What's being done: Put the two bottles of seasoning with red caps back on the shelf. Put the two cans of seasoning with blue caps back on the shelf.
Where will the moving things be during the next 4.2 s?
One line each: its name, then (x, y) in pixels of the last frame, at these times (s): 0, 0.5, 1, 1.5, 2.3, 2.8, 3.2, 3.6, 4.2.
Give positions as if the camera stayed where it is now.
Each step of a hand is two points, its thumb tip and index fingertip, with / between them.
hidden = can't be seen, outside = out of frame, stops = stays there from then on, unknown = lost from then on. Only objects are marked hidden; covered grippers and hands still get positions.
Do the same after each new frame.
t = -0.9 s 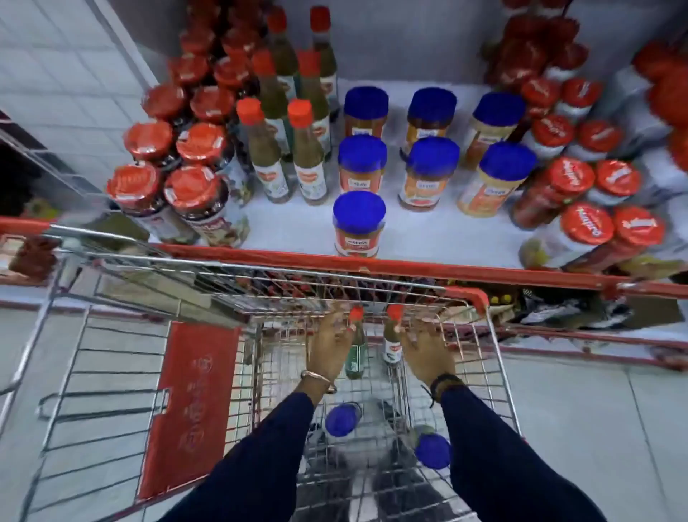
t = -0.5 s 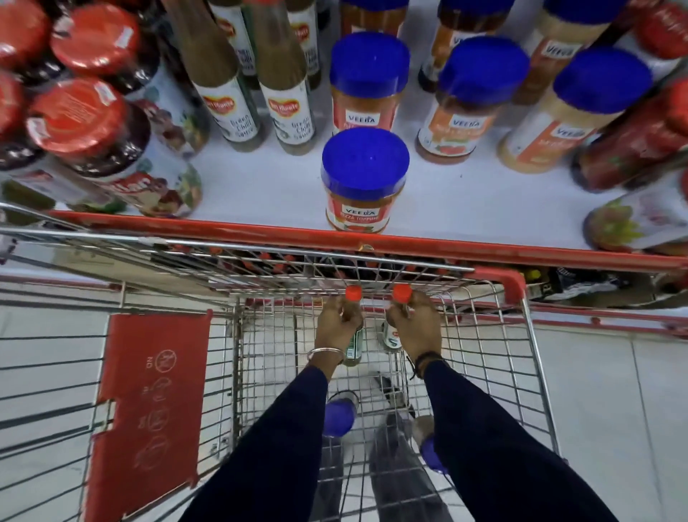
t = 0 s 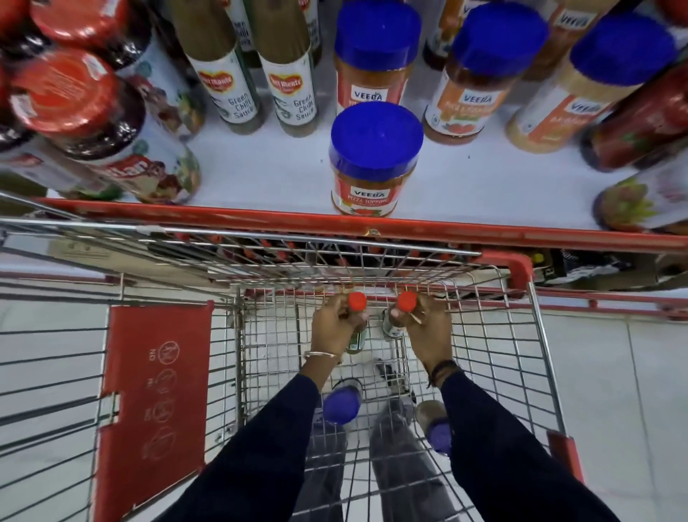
green sauce bottle with red cap: (356, 324) (308, 332) (88, 141) (190, 134) (194, 126) stops
green sauce bottle with red cap: (398, 316) (388, 338) (274, 156) (268, 129) stops
blue-lidded jar with green label: (343, 403) (343, 403) (343, 403) (343, 403) (343, 403) (350, 401) (349, 398) (375, 379) (538, 189)
blue-lidded jar with orange label: (436, 428) (436, 428) (436, 428) (436, 428) (436, 428) (433, 430) (433, 429) (452, 396) outside
left hand: (369, 318)/(360, 305) (323, 332)/(306, 316) (76, 96)/outside (193, 90)/(130, 62) (312, 351)/(295, 296) (363, 430)/(343, 383) (349, 425)/(342, 386) (369, 410)/(369, 363) (554, 237)/(585, 113)
right hand: (392, 311)/(399, 302) (382, 345)/(399, 311) (228, 94)/outside (230, 102)/(245, 16) (344, 344)/(354, 286) (436, 454)/(431, 403) (442, 447)/(431, 405) (464, 431)/(457, 382) outside

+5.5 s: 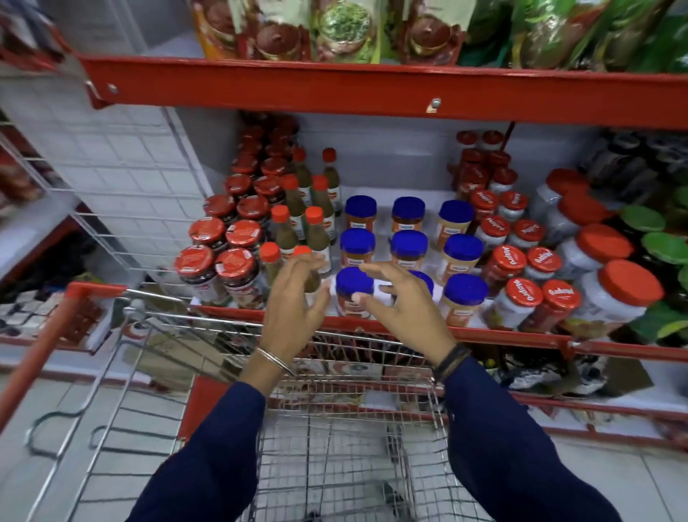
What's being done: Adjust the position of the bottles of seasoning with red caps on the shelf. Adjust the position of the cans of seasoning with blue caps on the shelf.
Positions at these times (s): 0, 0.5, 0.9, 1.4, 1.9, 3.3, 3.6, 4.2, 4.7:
left hand: (327, 277)/(326, 261) (274, 270)/(282, 236) (284, 268)/(273, 243) (282, 272)/(274, 246) (284, 271)/(273, 244) (391, 293)/(396, 290) (389, 292)/(397, 288) (467, 299)/(466, 287) (438, 299)/(447, 295)
right hand: (356, 293)/(358, 265) (301, 275)/(299, 254) (296, 271)/(309, 252) (301, 271)/(311, 253) (303, 270)/(310, 259) (440, 302)/(426, 288) (441, 299)/(425, 289) (518, 305)/(483, 291) (520, 303)/(492, 296)

